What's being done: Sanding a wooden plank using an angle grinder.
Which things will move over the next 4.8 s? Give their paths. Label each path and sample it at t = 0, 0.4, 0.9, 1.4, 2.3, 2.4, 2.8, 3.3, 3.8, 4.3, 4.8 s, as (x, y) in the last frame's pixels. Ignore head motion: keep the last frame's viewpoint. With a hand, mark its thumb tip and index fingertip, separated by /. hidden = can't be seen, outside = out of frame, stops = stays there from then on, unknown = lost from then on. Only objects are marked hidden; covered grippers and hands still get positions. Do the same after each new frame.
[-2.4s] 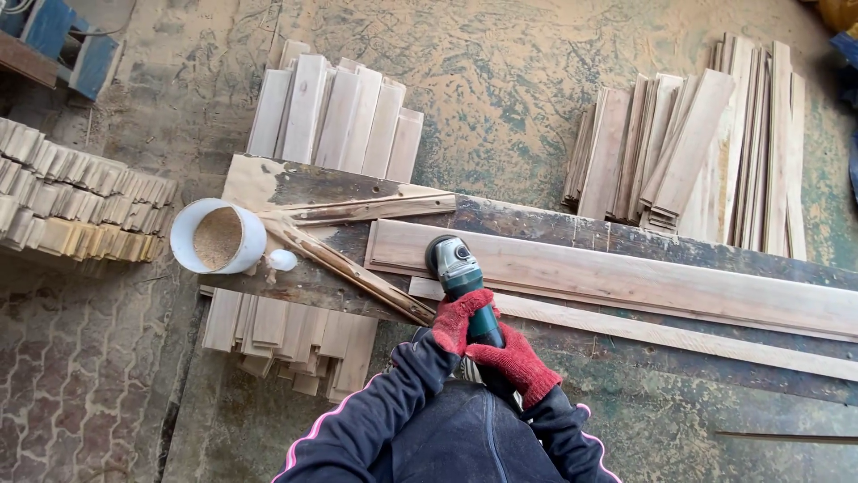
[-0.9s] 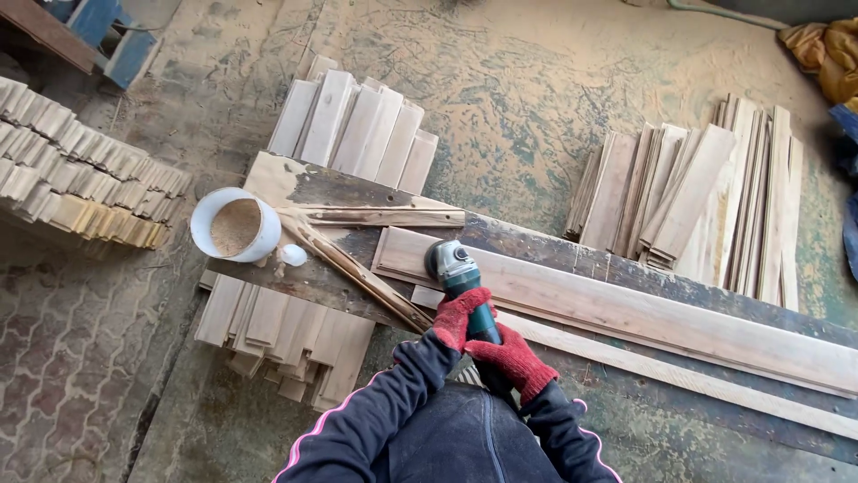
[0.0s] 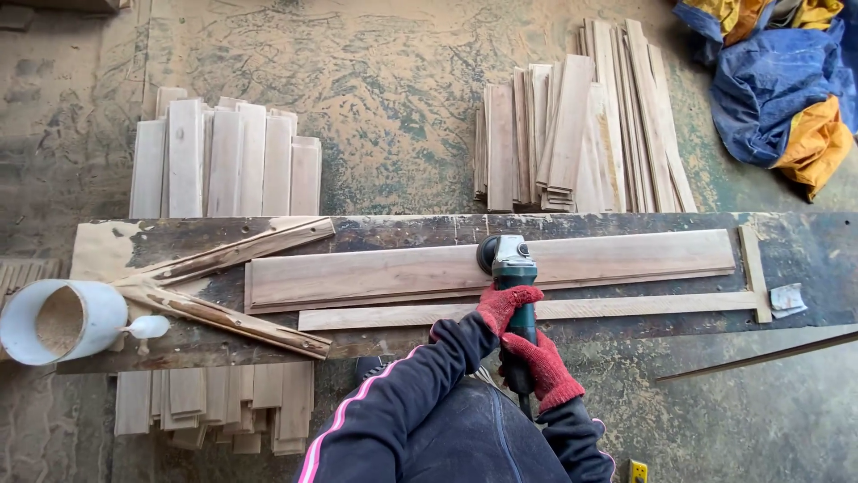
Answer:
teal angle grinder: (516, 298) (464, 306) (455, 318) (542, 314) (441, 307) (457, 308) (466, 318) (409, 313) (511, 283) (506, 283) (596, 275)
left hand: (535, 294)/(524, 287) (479, 301)/(476, 295) (470, 319)/(466, 310) (560, 316)/(548, 304) (461, 301)/(444, 297) (479, 305)/(463, 298) (488, 316)/(473, 309) (418, 300)/(418, 299) (530, 280)/(512, 274) (529, 275)/(509, 273) (463, 250)/(453, 236)
right hand: (511, 339)/(509, 337) (461, 351)/(465, 345) (453, 371)/(457, 360) (543, 366)/(540, 357) (441, 365)/(453, 351) (449, 366)/(462, 355) (455, 369)/(467, 359) (394, 354)/(406, 335) (492, 312)/(503, 302) (489, 315)/(498, 299) (577, 297)/(586, 292)

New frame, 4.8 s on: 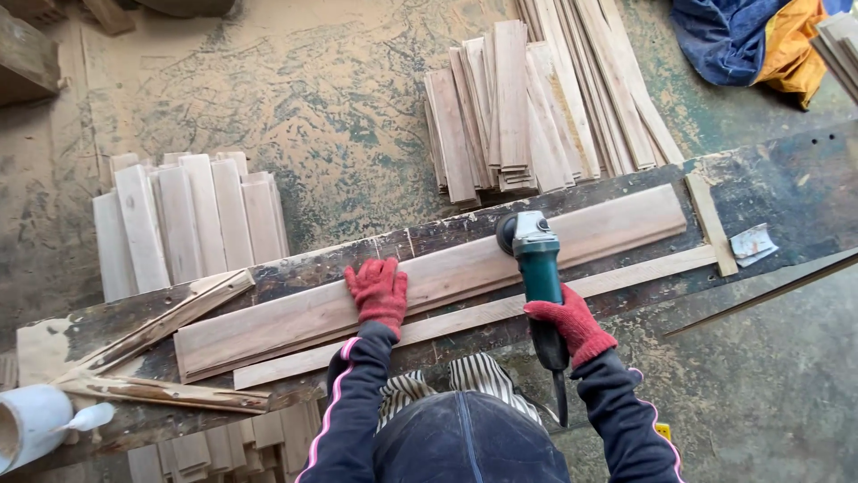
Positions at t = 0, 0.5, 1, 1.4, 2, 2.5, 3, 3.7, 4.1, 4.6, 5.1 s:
teal angle grinder: (540, 279) (513, 296) (462, 309) (526, 285) (433, 313) (528, 296) (468, 326) (446, 313) (472, 300) (468, 302) (496, 294)
left hand: (406, 273)/(395, 259) (386, 289)/(363, 267) (356, 283)/(351, 272) (357, 284)/(353, 274) stops
right hand: (520, 309)/(536, 298) (491, 336)/(507, 314) (438, 348)/(456, 315) (497, 314)/(518, 299) (406, 351)/(430, 317) (499, 324)/(521, 311) (441, 370)/(462, 331) (423, 356)/(442, 316) (445, 337)/(464, 307) (445, 341)/(464, 311) (468, 326)/(488, 304)

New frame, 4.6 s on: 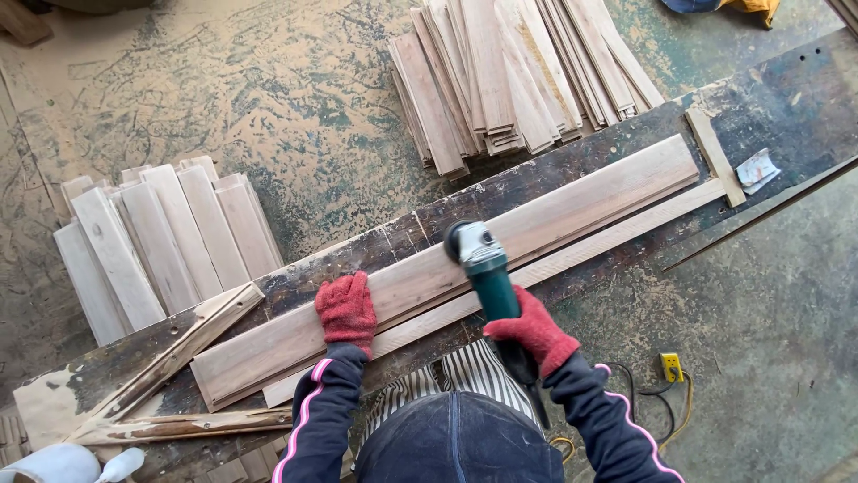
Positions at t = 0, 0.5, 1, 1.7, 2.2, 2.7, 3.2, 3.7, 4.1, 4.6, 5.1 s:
teal angle grinder: (492, 288) (519, 276) (473, 297) (559, 284) (483, 332) (577, 284) (476, 339) (573, 303) (503, 319) (363, 373) (441, 346)
left hand: (369, 288)/(364, 273) (371, 290)/(368, 274) (366, 292)/(360, 274) (364, 299)/(360, 279) (362, 300)/(360, 280) (364, 301)/(360, 281) (362, 301)/(359, 280) (363, 305)/(360, 285) (369, 305)/(366, 281) (276, 370)/(266, 344) (445, 370)/(456, 349)
right hand: (478, 332)/(487, 297) (498, 312)/(510, 286) (457, 341)/(467, 302) (538, 321)/(554, 295) (475, 383)/(480, 332) (554, 320)/(569, 297) (471, 389)/(472, 333) (547, 343)/(560, 315) (486, 362)/(501, 330) (346, 436)/(361, 371) (451, 393)/(447, 345)

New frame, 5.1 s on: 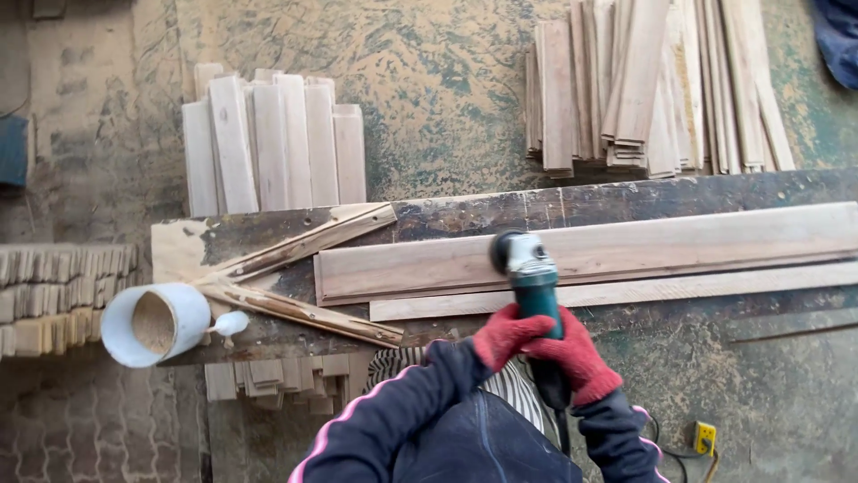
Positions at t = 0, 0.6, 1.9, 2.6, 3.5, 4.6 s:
teal angle grinder: (536, 306) (433, 316) (511, 299) (499, 316) (460, 293) (751, 349)
long wide wooden plank: (603, 252) (603, 252) (603, 252) (603, 252) (603, 252) (562, 214)
left hand: (544, 326)/(551, 313) (463, 314)/(454, 304) (534, 304)/(525, 295) (522, 322)/(512, 312) (470, 291)/(461, 286) (626, 221)/(611, 180)
right hand: (534, 352)/(535, 309) (406, 368)/(420, 302) (483, 332)/(503, 317) (470, 356)/(487, 340) (451, 334)/(453, 292) (741, 379)/(721, 346)

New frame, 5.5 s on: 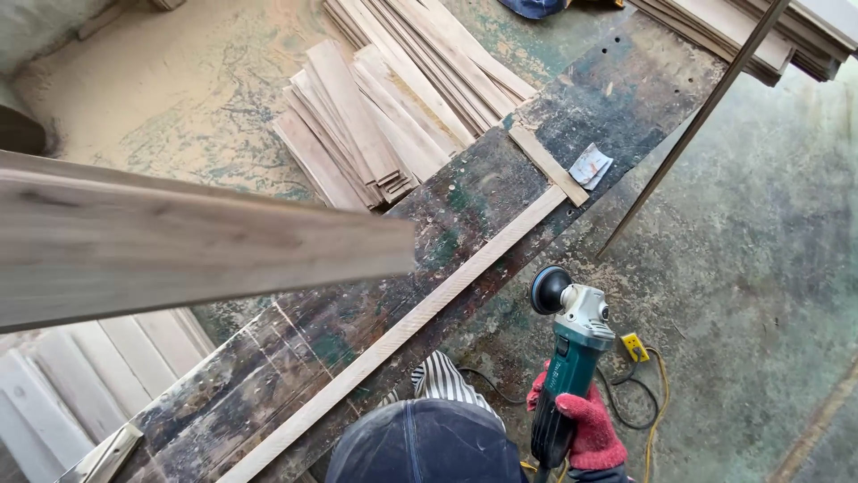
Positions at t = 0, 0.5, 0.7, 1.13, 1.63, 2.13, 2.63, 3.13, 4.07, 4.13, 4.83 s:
teal angle grinder: (571, 362) (551, 355) (551, 363) (551, 365) (497, 385) (439, 408) outside (303, 445) (255, 478) (250, 481) outside
long wide wooden plank: (334, 337) (335, 339) (325, 338) (321, 333) (355, 320) (335, 346) stops
right hand: (563, 404)/(550, 362) (547, 398)/(532, 362) (546, 401)/(532, 364) (547, 404)/(534, 369) unknown

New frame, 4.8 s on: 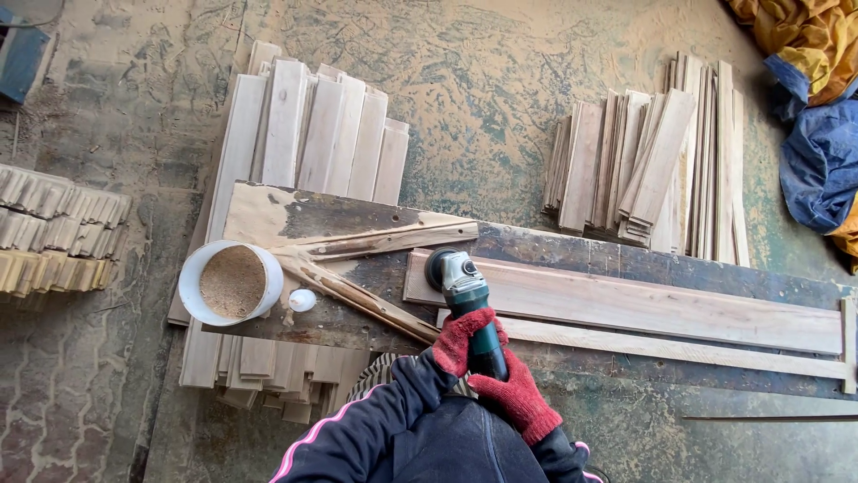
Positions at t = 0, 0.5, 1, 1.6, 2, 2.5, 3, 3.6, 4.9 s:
teal angle grinder: (475, 322) (463, 320) (595, 347) (510, 333) (542, 331) (488, 333) (474, 318) (530, 331) (593, 340)
left hand: (488, 316)/(492, 316) (472, 313)/(473, 297) (616, 349)/(610, 347) (526, 329)/(527, 322) (561, 324)/(554, 319) (502, 327)/(506, 320) (487, 314)/(489, 306) (547, 330)/(544, 325) (615, 343)/(609, 337)
right hand: (473, 383)/(481, 357) (463, 381)/(469, 351) (573, 398)/(576, 391) (515, 396)/(517, 366) (527, 383)/(535, 374) (487, 395)/(496, 367) (473, 381)/(483, 353) (519, 392)/(524, 376) (574, 389)/(574, 383)

